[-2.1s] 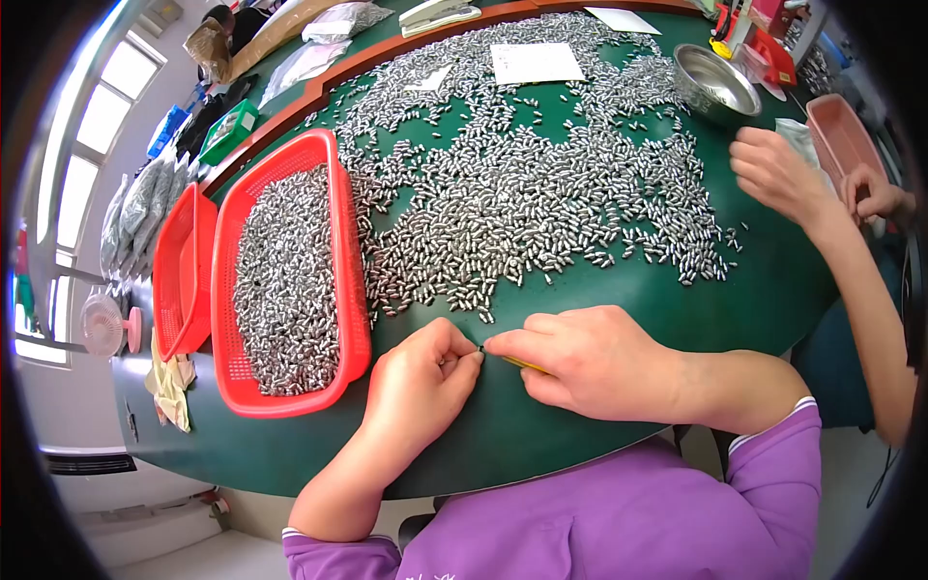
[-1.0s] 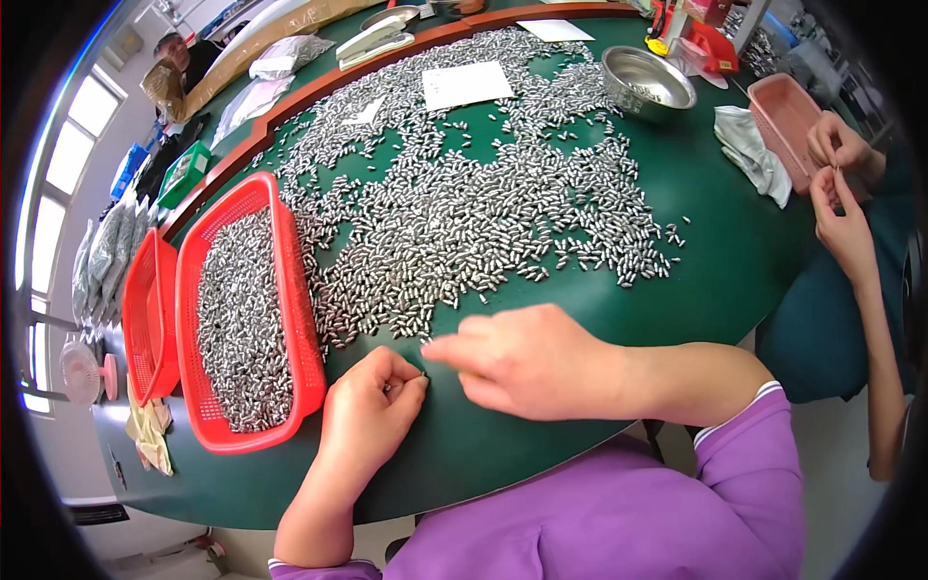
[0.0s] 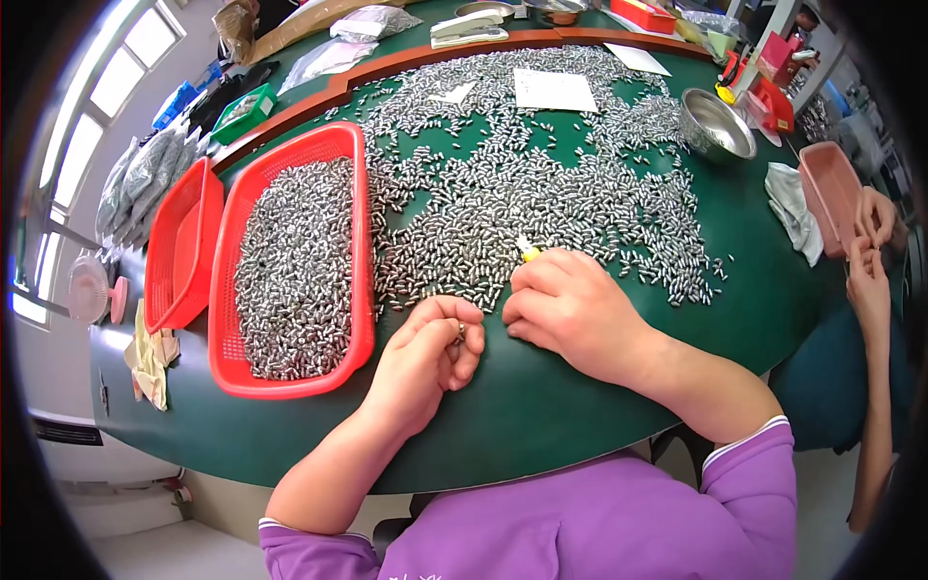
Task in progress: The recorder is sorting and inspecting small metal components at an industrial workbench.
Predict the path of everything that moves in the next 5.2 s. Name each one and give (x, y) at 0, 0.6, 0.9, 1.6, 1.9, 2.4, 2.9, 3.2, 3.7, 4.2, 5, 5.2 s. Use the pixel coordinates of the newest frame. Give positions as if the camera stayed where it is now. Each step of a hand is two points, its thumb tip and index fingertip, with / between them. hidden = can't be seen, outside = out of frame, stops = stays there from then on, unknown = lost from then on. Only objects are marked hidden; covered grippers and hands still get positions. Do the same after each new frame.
yellow utility knife: (536, 261) (547, 277) (543, 270) (541, 271) (540, 255) (554, 285) (546, 266) (548, 270) (538, 258) (541, 257) (537, 260) (534, 262)
handful of small silver metal pellets: (458, 333) (470, 347) (482, 342) (473, 340) (473, 346) (482, 341) (472, 335) (470, 340) (472, 346) (474, 346) (481, 338) (468, 339)
left hand: (456, 324)/(474, 312) (494, 342)/(506, 340) (485, 333)/(508, 340) (488, 341)/(494, 333) (497, 342)/(499, 340) (484, 332)/(499, 338) (482, 337)/(496, 323) (488, 339)/(496, 332) (490, 338)/(498, 337) (494, 338)/(500, 342) (482, 333)/(502, 330) (483, 333)/(496, 326)
right hand: (519, 327)/(517, 314) (517, 321)/(500, 303) (526, 312)/(510, 294) (512, 336)/(513, 321) (509, 351)/(503, 338) (536, 294)/(532, 279) (543, 299)/(547, 285) (522, 324)/(526, 308) (513, 349)/(497, 334) (509, 341)/(495, 331) (534, 299)/(536, 289) (519, 312)/(521, 300)

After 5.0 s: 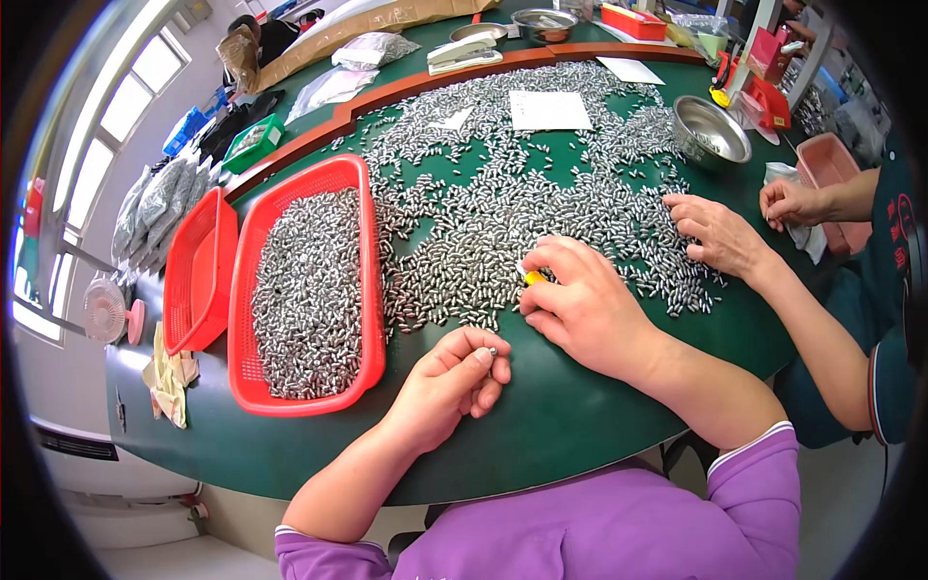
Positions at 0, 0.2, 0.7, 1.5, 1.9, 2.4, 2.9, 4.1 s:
yellow utility knife: (536, 280) (532, 282) (529, 273) (540, 283) (547, 303) (548, 302) (530, 275) (552, 296)
handful of small silver metal pellets: (484, 357) (473, 358) (475, 364) (474, 351) (474, 359) (474, 358) (481, 377) (464, 361)
right hand: (536, 317)/(536, 308) (520, 331)/(521, 320) (508, 357)/(503, 346) (532, 319)/(529, 306) (513, 355)/(511, 342) (512, 362)/(509, 345) (518, 354)/(514, 343) (549, 307)/(543, 268)

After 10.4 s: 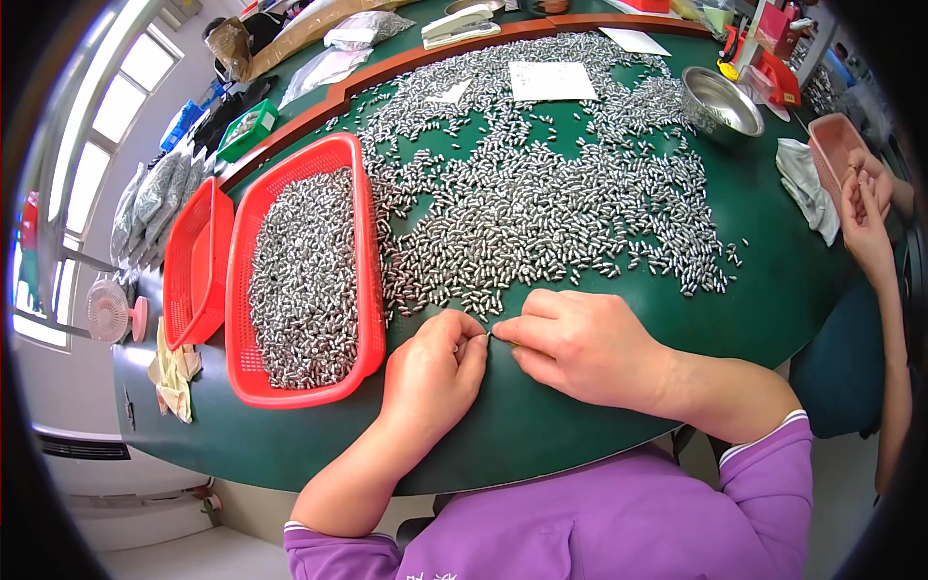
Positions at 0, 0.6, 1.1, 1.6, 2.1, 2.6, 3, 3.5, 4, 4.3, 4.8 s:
yellow utility knife: (518, 345) (543, 311) (579, 302) (617, 317) stops
handful of small silver metal pellets: hidden hidden (464, 349) hidden hidden hidden (463, 334) (462, 332) (451, 327) (449, 339) (459, 348)
small silver metal pellet: (487, 335) (529, 352) (520, 342) (511, 330) (502, 318) (500, 334) hidden hidden hidden hidden hidden
left hand: (482, 341)/(470, 336) (488, 349)/(481, 342) (486, 342)/(480, 335) (468, 297)/(469, 297) (459, 288)/(473, 299) (494, 337)/(501, 337) (490, 336)/(493, 331) (488, 335)/(491, 326) (430, 296)/(461, 301) (443, 303)/(463, 314) (481, 348)/(488, 347)
right hand: (526, 348)/(508, 333) (546, 320)/(531, 295) (538, 354)/(535, 343) (516, 368)/(527, 357) (506, 324)/(520, 310) (503, 345)/(506, 324) (504, 343)/(487, 312) (509, 331)/(504, 316) (514, 314)/(510, 304) (510, 300)/(513, 294) (499, 346)/(498, 332)

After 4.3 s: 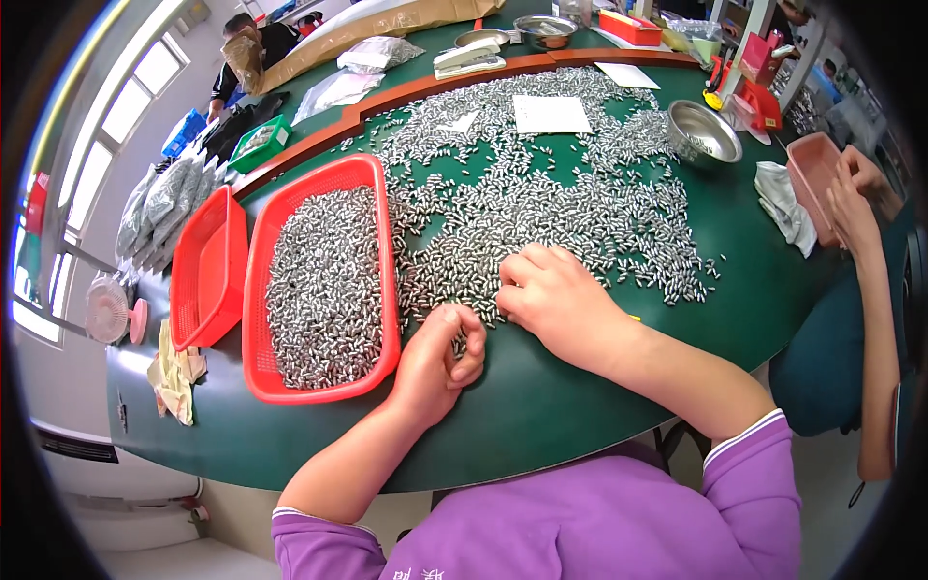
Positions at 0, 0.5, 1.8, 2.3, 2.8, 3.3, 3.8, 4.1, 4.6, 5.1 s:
handful of small silver metal pellets: (458, 345) (468, 353) (467, 356) (464, 367) (463, 365) (471, 347) (479, 352) (474, 358) stops
left hand: (453, 313)/(471, 323) (488, 352)/(494, 351) (465, 339)/(483, 335) (473, 338)/(481, 335) (470, 331)/(479, 331) (487, 347)/(492, 344) (480, 338)/(489, 344) (473, 334)/(487, 344) (474, 335)/(487, 339) (475, 335)/(487, 334)
right hand: (512, 311)/(515, 306) (504, 350)/(504, 337) (516, 328)/(513, 315) (511, 333)/(512, 321) (511, 335)/(507, 323) (500, 345)/(493, 332) (509, 319)/(500, 308) (507, 334)/(500, 321) stops

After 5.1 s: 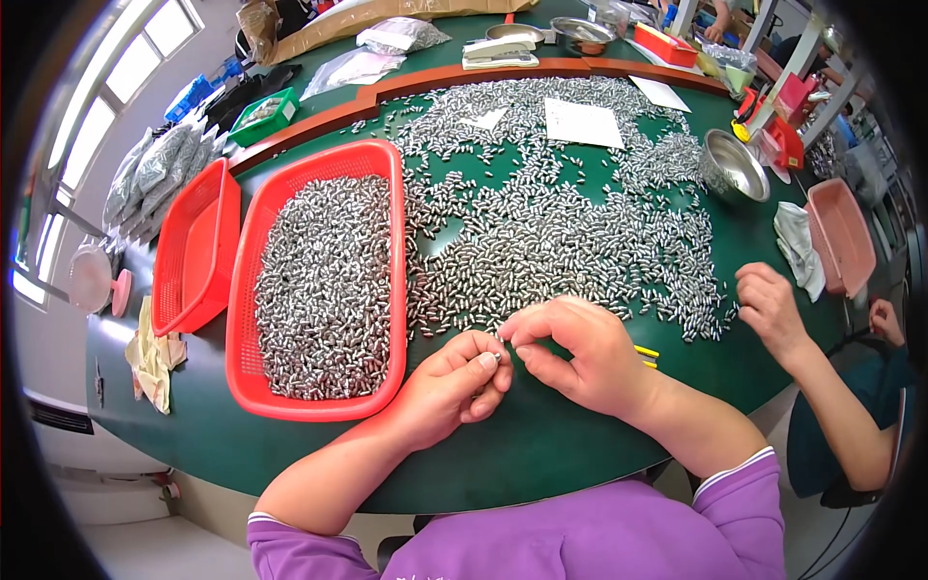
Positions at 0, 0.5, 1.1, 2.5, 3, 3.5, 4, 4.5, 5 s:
left hand: (490, 355)/(502, 355) (481, 352)/(497, 357) (466, 339)/(474, 354) (495, 360)/(496, 358) (495, 360)/(496, 365) (495, 360)/(498, 365) (495, 361)/(499, 368) (484, 349)/(498, 363) (484, 346)/(497, 361)
right hand: (522, 356)/(522, 344) (517, 363)/(499, 348) (507, 362)/(486, 342) (514, 366)/(514, 352) (520, 371)/(517, 358) (517, 372)/(518, 355) (515, 364)/(517, 353) (516, 360)/(514, 347) (515, 363)/(510, 349)

